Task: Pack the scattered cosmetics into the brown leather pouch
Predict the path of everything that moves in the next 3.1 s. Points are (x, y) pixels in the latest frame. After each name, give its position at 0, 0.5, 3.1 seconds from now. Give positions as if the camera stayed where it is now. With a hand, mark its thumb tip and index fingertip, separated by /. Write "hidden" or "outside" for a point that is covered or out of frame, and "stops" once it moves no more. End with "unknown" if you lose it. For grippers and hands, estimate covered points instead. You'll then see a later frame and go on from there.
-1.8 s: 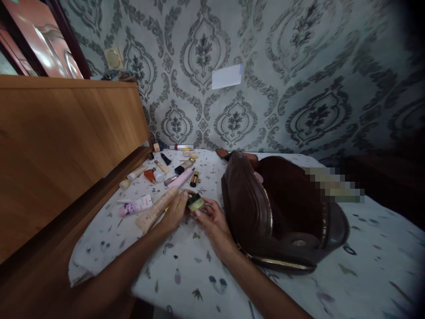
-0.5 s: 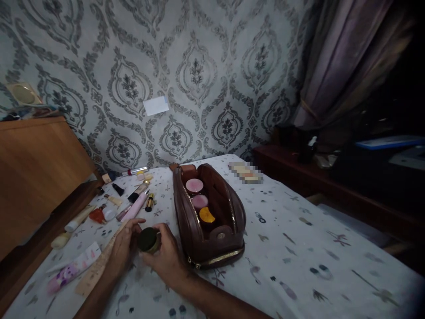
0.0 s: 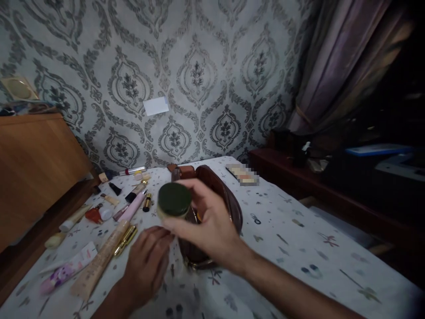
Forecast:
small jar with dark green lid: (174, 203) (205, 176) hidden
left hand: (163, 249)/(173, 241) (208, 246)/(216, 226) (208, 263)/(222, 253)
right hand: (161, 219)/(170, 192) (198, 182)/(204, 171) (213, 237)/(197, 211)

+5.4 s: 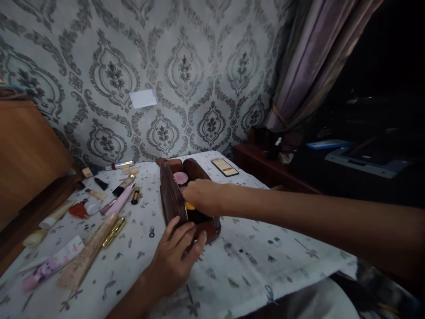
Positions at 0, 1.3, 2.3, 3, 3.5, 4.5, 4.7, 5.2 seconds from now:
white bottle with silver cap: (91, 206) (91, 206) hidden hidden (85, 207) (130, 219) (133, 221) (133, 230)
left hand: (193, 245)/(206, 236) (140, 216)/(141, 198) (101, 208)/(101, 201) (99, 202)/(93, 199) (88, 198)/(88, 201) (130, 235)/(131, 221) (131, 237)/(131, 222) (129, 251)/(138, 233)
right hand: (196, 204)/(192, 203) (136, 221)/(126, 218) (129, 237)/(142, 247) (129, 237)/(142, 247) (131, 236)/(142, 247) (135, 226)/(132, 218) (134, 227)/(131, 222) (132, 229)/(129, 221)

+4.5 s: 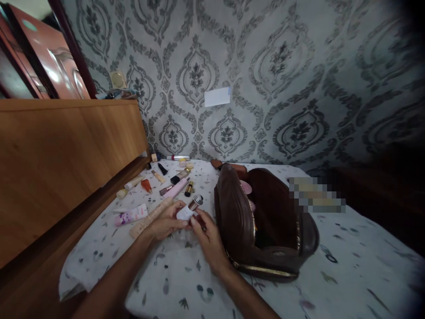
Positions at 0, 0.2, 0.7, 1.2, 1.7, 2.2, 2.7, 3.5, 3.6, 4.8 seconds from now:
white bottle with silver cap: (189, 209) (191, 212) (195, 223) (368, 192) (334, 206) (292, 202) (272, 203) hidden hidden hidden
left hand: (189, 224)/(189, 211) (189, 226)/(190, 212) (188, 239)/(195, 226) (232, 228)/(250, 223) (232, 229)/(254, 227) (260, 259)/(278, 263) (258, 265)/(276, 269) (254, 260)/(275, 263) (250, 256)/(273, 259) (244, 254)/(265, 252)
right hand: (194, 219)/(190, 209) (193, 218)/(189, 213) (197, 221)/(194, 213) (343, 181)/(341, 179) (307, 203)/(300, 200) (290, 213)/(285, 213) (262, 214)/(265, 215) (262, 226)/(257, 227) (262, 226)/(258, 227) (269, 233)/(259, 224)

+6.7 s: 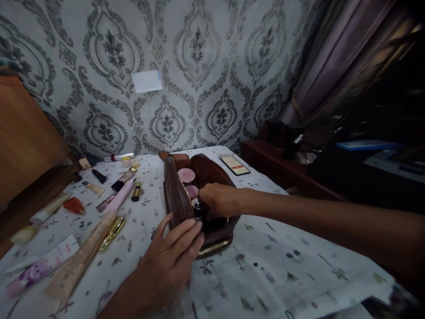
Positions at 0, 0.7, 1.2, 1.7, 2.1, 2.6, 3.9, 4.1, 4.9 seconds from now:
left hand: (187, 251)/(204, 237) (187, 255)/(203, 239) (188, 257)/(206, 240) (189, 253)/(206, 239) (182, 254)/(198, 243) (137, 231)/(141, 209) (144, 235)/(144, 214) (142, 235)/(144, 215) (120, 186)/(114, 188)

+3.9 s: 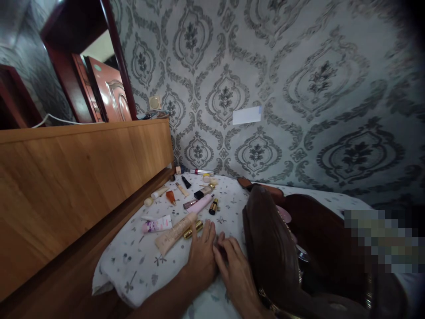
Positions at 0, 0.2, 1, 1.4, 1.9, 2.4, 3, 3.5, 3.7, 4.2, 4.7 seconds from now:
foundation bottle with black cap: (203, 192) (203, 192) (204, 191) (196, 198) (209, 245) (213, 242) (214, 245) (214, 245) (212, 244) stops
left hand: (221, 250)/(225, 231) (219, 249)/(224, 232) (202, 196)/(197, 196) (191, 200)/(191, 197) (200, 243)/(202, 234) (184, 224)/(191, 226) (188, 224)/(193, 224) (192, 233)/(196, 227) (194, 235)/(197, 228) (198, 241)/(200, 232) (201, 246)/(203, 234)
right hand: (217, 247)/(214, 245) (217, 247)/(214, 246) (217, 247)/(216, 261) (217, 245)/(215, 237) (216, 240)/(219, 248) (220, 238)/(223, 244) (221, 241)/(222, 246) (221, 240)/(220, 245) (219, 240)/(219, 245) (217, 241)/(215, 243) (220, 241)/(219, 246)

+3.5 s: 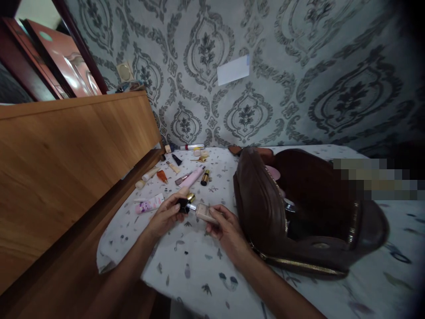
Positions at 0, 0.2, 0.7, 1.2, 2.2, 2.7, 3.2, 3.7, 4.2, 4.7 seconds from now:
foundation bottle with black cap: (205, 213) (203, 212) (199, 213) (201, 213) (208, 216) (271, 145) (283, 156) (270, 167) (266, 168) hidden
left hand: (181, 205)/(186, 199) (183, 207)/(187, 200) (188, 212)/(191, 203) (191, 216)/(193, 205) (202, 217)/(192, 201) (267, 143)/(249, 127) (277, 161)/(277, 148) (264, 170)/(278, 155) (263, 177)/(276, 156) (258, 179)/(266, 164)
right hand: (209, 207)/(211, 212) (208, 207)/(209, 212) (205, 209)/(205, 211) (209, 208)/(209, 213) (222, 202)/(203, 208) (217, 205)/(199, 213) (216, 204)/(200, 215) (215, 204)/(200, 217) (215, 200)/(199, 217) (219, 200)/(200, 217)

